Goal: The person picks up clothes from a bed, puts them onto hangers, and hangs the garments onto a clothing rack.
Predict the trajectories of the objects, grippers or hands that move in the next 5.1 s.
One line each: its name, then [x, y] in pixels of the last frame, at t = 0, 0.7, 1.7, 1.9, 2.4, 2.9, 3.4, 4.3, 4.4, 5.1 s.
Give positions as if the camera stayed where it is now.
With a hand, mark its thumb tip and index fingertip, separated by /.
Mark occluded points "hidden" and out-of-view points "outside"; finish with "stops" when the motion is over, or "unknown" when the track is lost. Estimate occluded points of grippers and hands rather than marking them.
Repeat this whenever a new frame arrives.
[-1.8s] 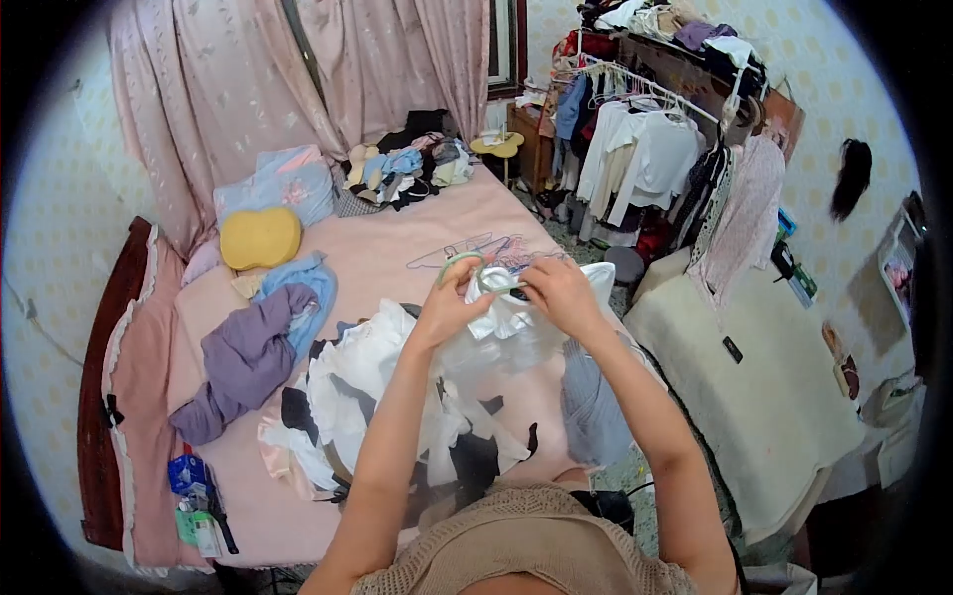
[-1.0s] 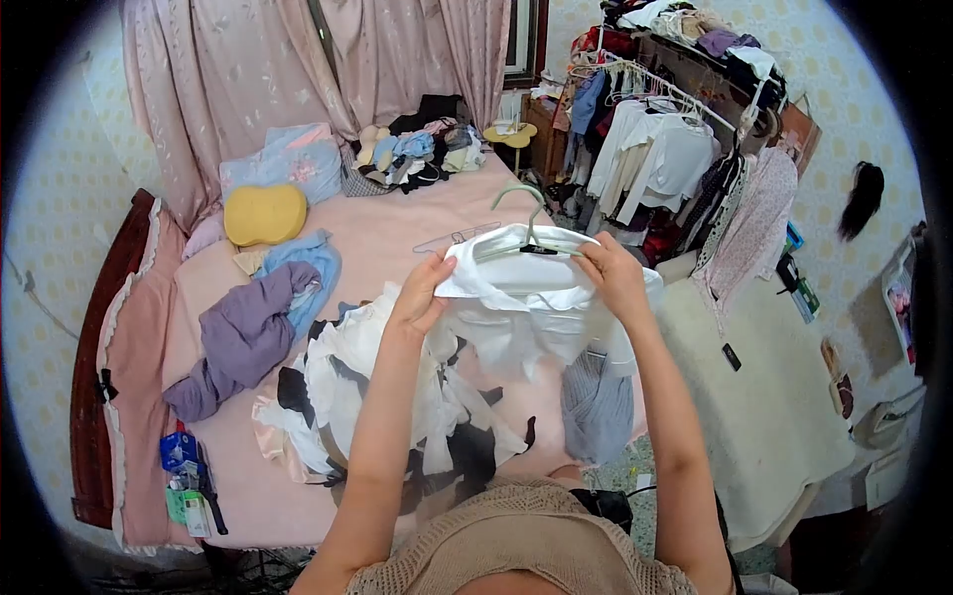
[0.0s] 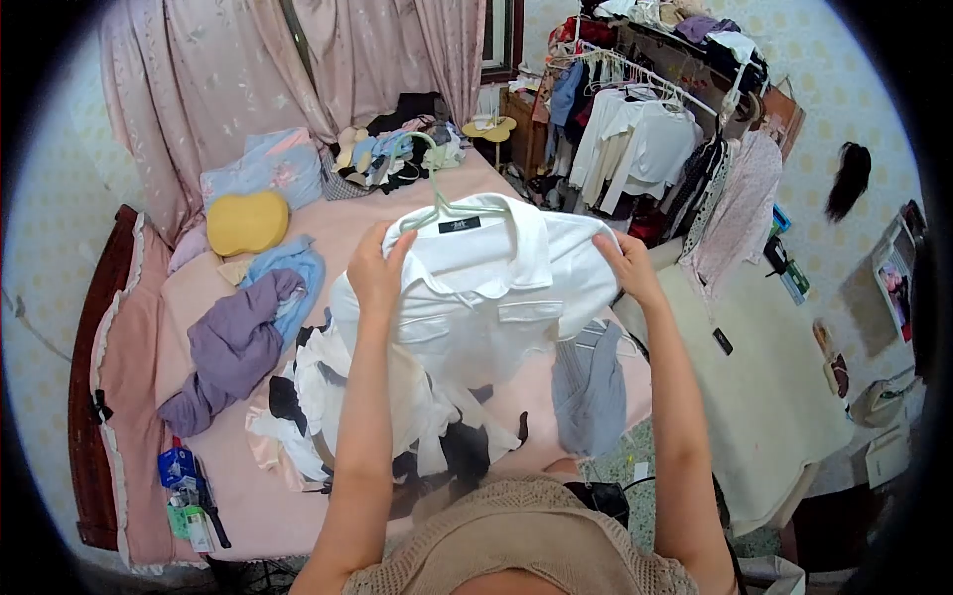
white collared shirt: [476, 297] [490, 313] [513, 305] [514, 307] [575, 387] [596, 417] [589, 394] [591, 373] [595, 390] [595, 390]
pale green hanger: [442, 208] [488, 231] [542, 213] [560, 216] [623, 331] [624, 332] [609, 313] [586, 319] stops
cream ribbed knit top: [328, 372] [328, 372] [328, 372] [328, 372] [328, 372] [328, 372] [328, 372] [380, 272] [363, 264] [298, 337]
left hand: [413, 235]/[400, 231] [448, 243]/[438, 237] [420, 252]/[421, 246] [421, 254]/[423, 249] [520, 380]/[517, 378] [544, 370]/[538, 376] [544, 334]/[542, 335] [389, 365]/[389, 368] [409, 360]/[411, 360] [386, 352]/[400, 347]
right hand: [596, 240]/[594, 246] [548, 251]/[555, 244] [589, 244]/[595, 245] [597, 251]/[605, 251] [644, 355]/[649, 353] [643, 345]/[647, 346] [623, 329]/[628, 327] [510, 360]/[511, 360] [477, 358]/[478, 365] [457, 402]/[447, 396]

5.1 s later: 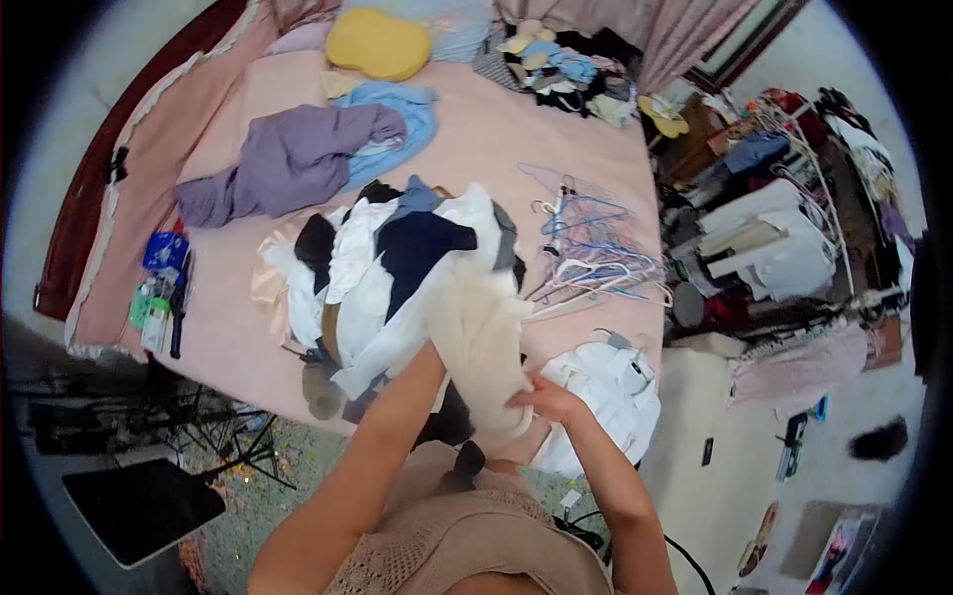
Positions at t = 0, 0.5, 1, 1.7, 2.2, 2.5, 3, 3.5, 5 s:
cream ribbed knit top: [479, 335] [564, 321] [556, 343] [596, 375] [629, 359] [633, 336] [559, 381] [539, 396] [519, 382]
left hand: [468, 280]/[482, 280] [636, 278]/[648, 287] [627, 290]/[650, 317] [621, 322]/[626, 302] [613, 302]/[620, 292] [600, 245]/[615, 238] [535, 344]/[536, 346] [536, 337]/[529, 337] [511, 320]/[500, 331]
right hand: [513, 388]/[504, 370] [620, 358]/[630, 335] [640, 353]/[666, 316] [682, 352]/[693, 340] [733, 357]/[737, 347] [742, 365]/[742, 357] [635, 424]/[628, 421] [606, 366]/[607, 370] [633, 307]/[631, 308]

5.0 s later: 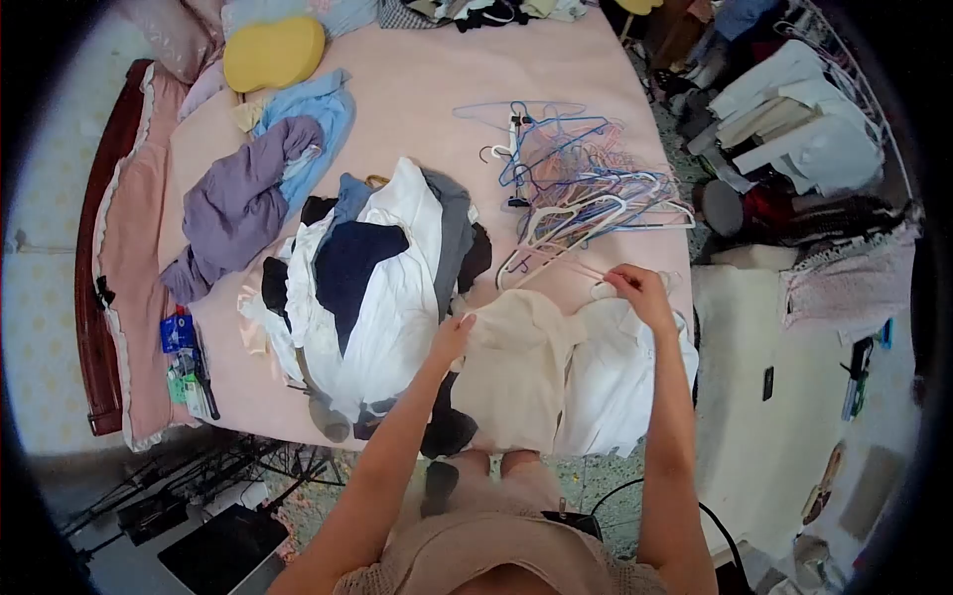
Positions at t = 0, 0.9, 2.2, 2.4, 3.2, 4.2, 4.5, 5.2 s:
cream ribbed knit top: [514, 369] [509, 475] [568, 424] [582, 445] [531, 496] [585, 469] [583, 510] [632, 391]
pink hanger: [596, 275] [608, 450] [608, 404] [607, 377] [581, 463] [653, 439] [631, 493] [665, 333]
left hand: [472, 316]/[468, 327] [554, 432]/[555, 417] [505, 422]/[519, 392] [517, 392]/[531, 355] [480, 423]/[523, 406] [534, 404]/[534, 379] [534, 496]/[526, 480] [624, 339]/[616, 335]
right hand: [613, 277]/[612, 276] [641, 466]/[651, 466] [704, 419]/[706, 403] [660, 466]/[673, 447] [679, 483]/[691, 472] [693, 490]/[703, 482] [660, 529]/[667, 535] [689, 374]/[691, 379]

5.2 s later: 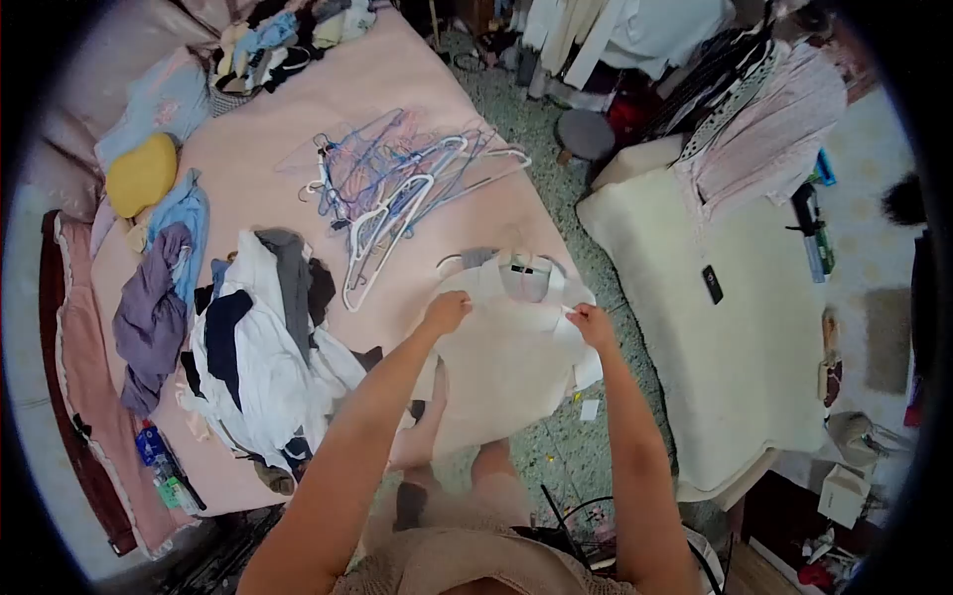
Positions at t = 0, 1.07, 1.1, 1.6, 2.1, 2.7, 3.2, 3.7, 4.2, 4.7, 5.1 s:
white collared shirt: [543, 290] [543, 290] [543, 290] [492, 322] [514, 396] [741, 359] [823, 290] [786, 170] [720, 39] [726, 32] [707, 9]
pale green hanger: [526, 260] [526, 260] [526, 260] [533, 286] [569, 367] [808, 335] [844, 267] [821, 143] [788, 68] [754, 17] outside
cream ribbed knit top: [506, 357] [515, 343] [515, 344] [519, 360] [536, 450] [736, 431] [809, 366] [801, 249] [743, 90] [728, 51] [701, 1]
pink hanger: [518, 283] [523, 265] [524, 266] [529, 284] [565, 372] hidden hidden hidden hidden hidden hidden
gray camisole on a hanger: [476, 260] [476, 260] [476, 260] [546, 282] [575, 384] [834, 361] [874, 299] [859, 248] [784, 76] [759, 37] outside
left hand: [473, 307]/[466, 307] [490, 269]/[489, 255] [494, 267]/[492, 254] [549, 275]/[547, 273] [600, 386]/[603, 383] [850, 384]/[841, 376] [872, 288]/[863, 288] [848, 150]/[844, 159] [774, 27]/[777, 43] [754, 0]/[758, 14] outside
right hand: [569, 314]/[577, 318] [562, 293]/[568, 280] [562, 294]/[568, 282] [561, 347]/[570, 338] [570, 450]/[573, 425] [740, 419]/[738, 401] [811, 357]/[810, 340] [818, 235]/[814, 245] [752, 80]/[753, 89] [732, 32]/[735, 40] outside/[719, 5]

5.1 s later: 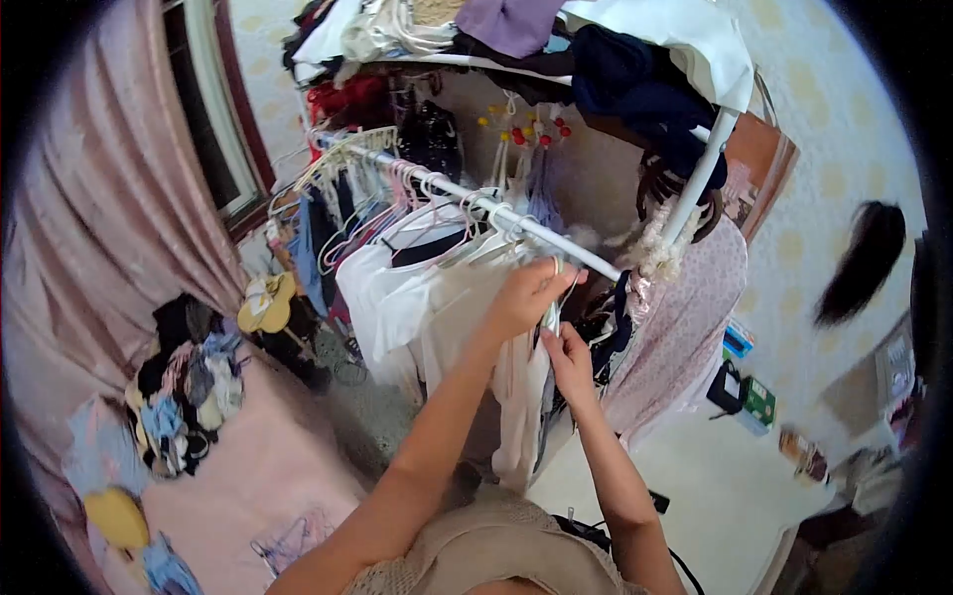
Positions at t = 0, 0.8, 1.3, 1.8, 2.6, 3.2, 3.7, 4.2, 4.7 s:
white collared shirt: [529, 387] [521, 379] [509, 378] [519, 359] [473, 335] [461, 309] [467, 307] [454, 316] [474, 328]
pale green hanger: [557, 297] [558, 337] [561, 280] [588, 286] [541, 266] [530, 260] [521, 254] hidden hidden
cream ribbed knit top: [514, 402] [496, 368] [496, 357] [487, 325] [450, 290] [424, 295] [455, 273] hidden hidden
pink hanger: hidden [550, 334] [548, 272] [531, 265] hidden hidden hidden hidden hidden
gray camisole on a hanger: [551, 402] [543, 376] [516, 361] [540, 365] [461, 318] [461, 318] [520, 322] [484, 316] [484, 345]
bunch of white tops on hangers: [432, 312] [432, 312] [432, 312] [432, 291] [408, 305] [404, 299] [406, 291] [400, 289] [398, 290]
left hand: [567, 276]/[577, 278] [565, 331]/[567, 337] [578, 246]/[589, 241] [564, 237]/[555, 234] [470, 188]/[474, 188] [474, 189]/[476, 192] stops
right hand: [544, 335]/[548, 343] [576, 325]/[590, 318] [545, 301]/[562, 287] [566, 304]/[585, 290] [535, 240]/[559, 232] [472, 218]/[483, 193] [572, 251]/[593, 250] [490, 216]/[501, 209] [522, 236]/[534, 228]

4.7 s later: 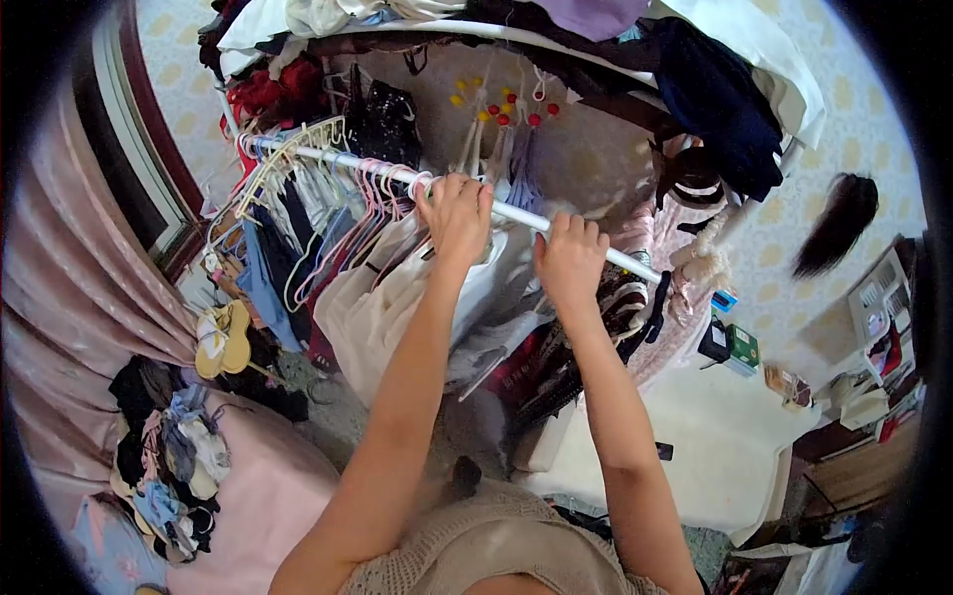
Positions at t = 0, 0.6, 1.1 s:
bunch of white tops on hangers: [387, 312] [404, 330] [404, 330]
left hand: [491, 191]/[482, 191] [524, 266]/[513, 240] [576, 404]/[567, 393]
right hand: [545, 240]/[561, 232] [531, 256]/[536, 211] [565, 414]/[557, 387]

